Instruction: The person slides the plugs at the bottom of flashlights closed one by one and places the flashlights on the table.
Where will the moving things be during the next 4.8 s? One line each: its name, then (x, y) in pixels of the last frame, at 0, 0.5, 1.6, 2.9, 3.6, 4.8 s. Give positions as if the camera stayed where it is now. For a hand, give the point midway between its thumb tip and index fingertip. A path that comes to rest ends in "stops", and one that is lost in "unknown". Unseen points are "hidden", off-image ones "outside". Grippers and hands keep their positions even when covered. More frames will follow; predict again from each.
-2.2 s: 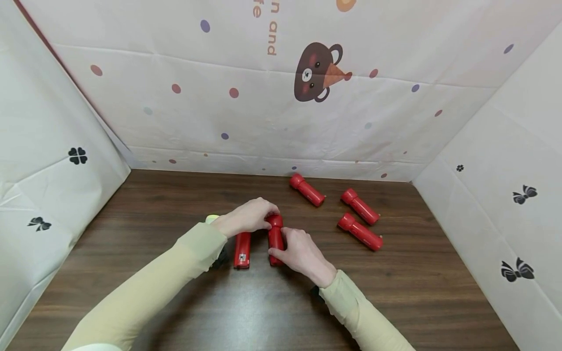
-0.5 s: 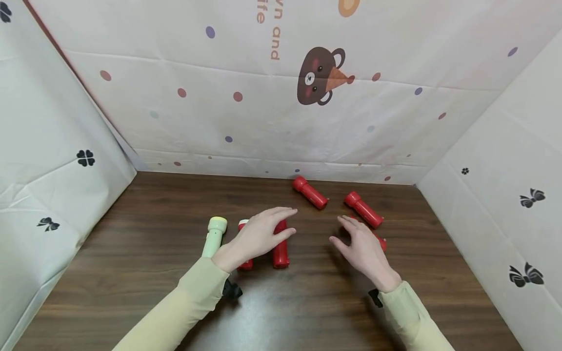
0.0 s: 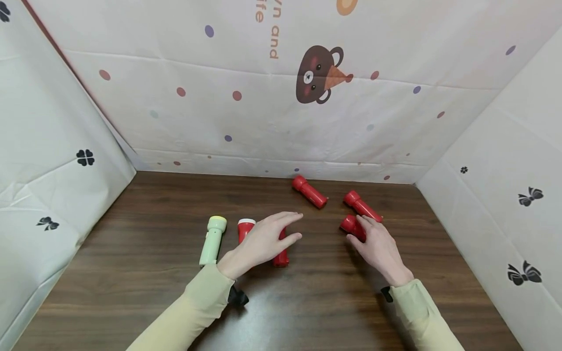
red flashlight: (362, 232) (362, 232) (359, 220) (346, 210) (340, 209) (328, 217)
left hand: (303, 228) (310, 232) (326, 236) (338, 233) (334, 233) (328, 240)
right hand: (357, 228) (361, 231) (361, 223) (353, 207) (344, 209) (334, 215)

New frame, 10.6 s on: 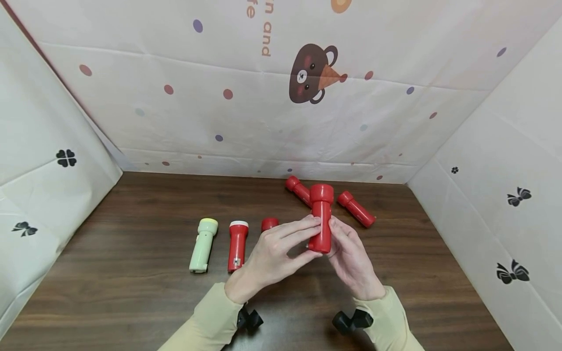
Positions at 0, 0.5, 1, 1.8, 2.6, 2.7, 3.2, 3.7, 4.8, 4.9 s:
red flashlight: (321, 219) (320, 219) (320, 219) (321, 219) (313, 224) (311, 225) (307, 228) stops
left hand: (325, 244) (325, 244) (325, 243) (323, 242) (309, 226) (307, 223) (303, 209) stops
right hand: (325, 220) (324, 220) (324, 220) (325, 218) (315, 223) (314, 223) (310, 227) (306, 229) stops

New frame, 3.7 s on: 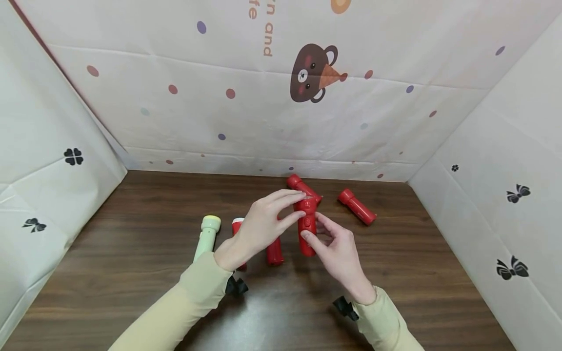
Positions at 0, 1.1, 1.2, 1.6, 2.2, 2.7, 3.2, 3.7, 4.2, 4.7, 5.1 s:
red flashlight: (307, 225) (309, 228) (309, 228) (308, 230) (307, 234) (306, 238) stops
left hand: (306, 208) (307, 209) (306, 210) (305, 212) (303, 221) (302, 224) stops
right hand: (308, 225) (310, 227) (309, 228) (309, 231) (308, 236) (307, 238) stops

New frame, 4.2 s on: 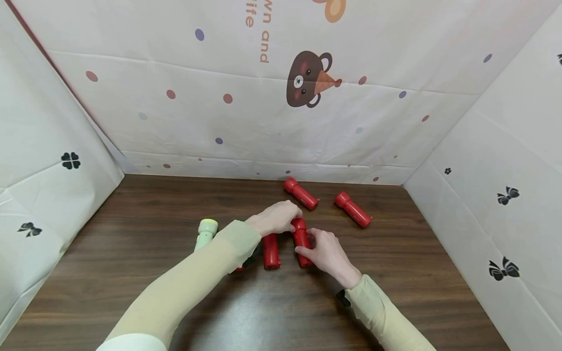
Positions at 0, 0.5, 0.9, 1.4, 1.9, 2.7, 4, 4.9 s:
left hand: (298, 229) (297, 229) (297, 230) (298, 229) (297, 219) (291, 208) (294, 206) (299, 206)
right hand: (302, 244) (301, 244) (302, 244) (302, 243) (311, 227) (310, 202) (302, 197) (304, 188)

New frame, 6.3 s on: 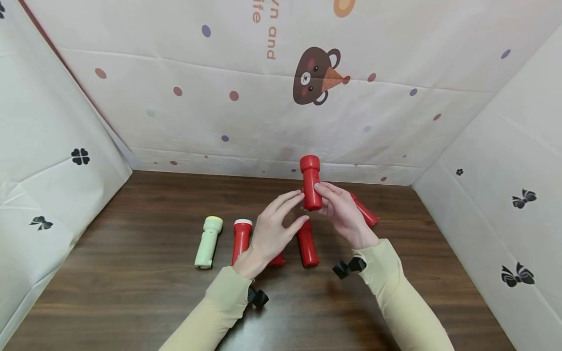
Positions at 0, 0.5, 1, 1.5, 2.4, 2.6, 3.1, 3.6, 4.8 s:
red flashlight: (312, 182) (313, 191) (312, 197) stops
left hand: (308, 208) (308, 217) (307, 224) (308, 229) (308, 227) (308, 228) (308, 228) (309, 227) (313, 228)
right hand: (316, 184) (318, 194) (317, 200) (315, 204) stops

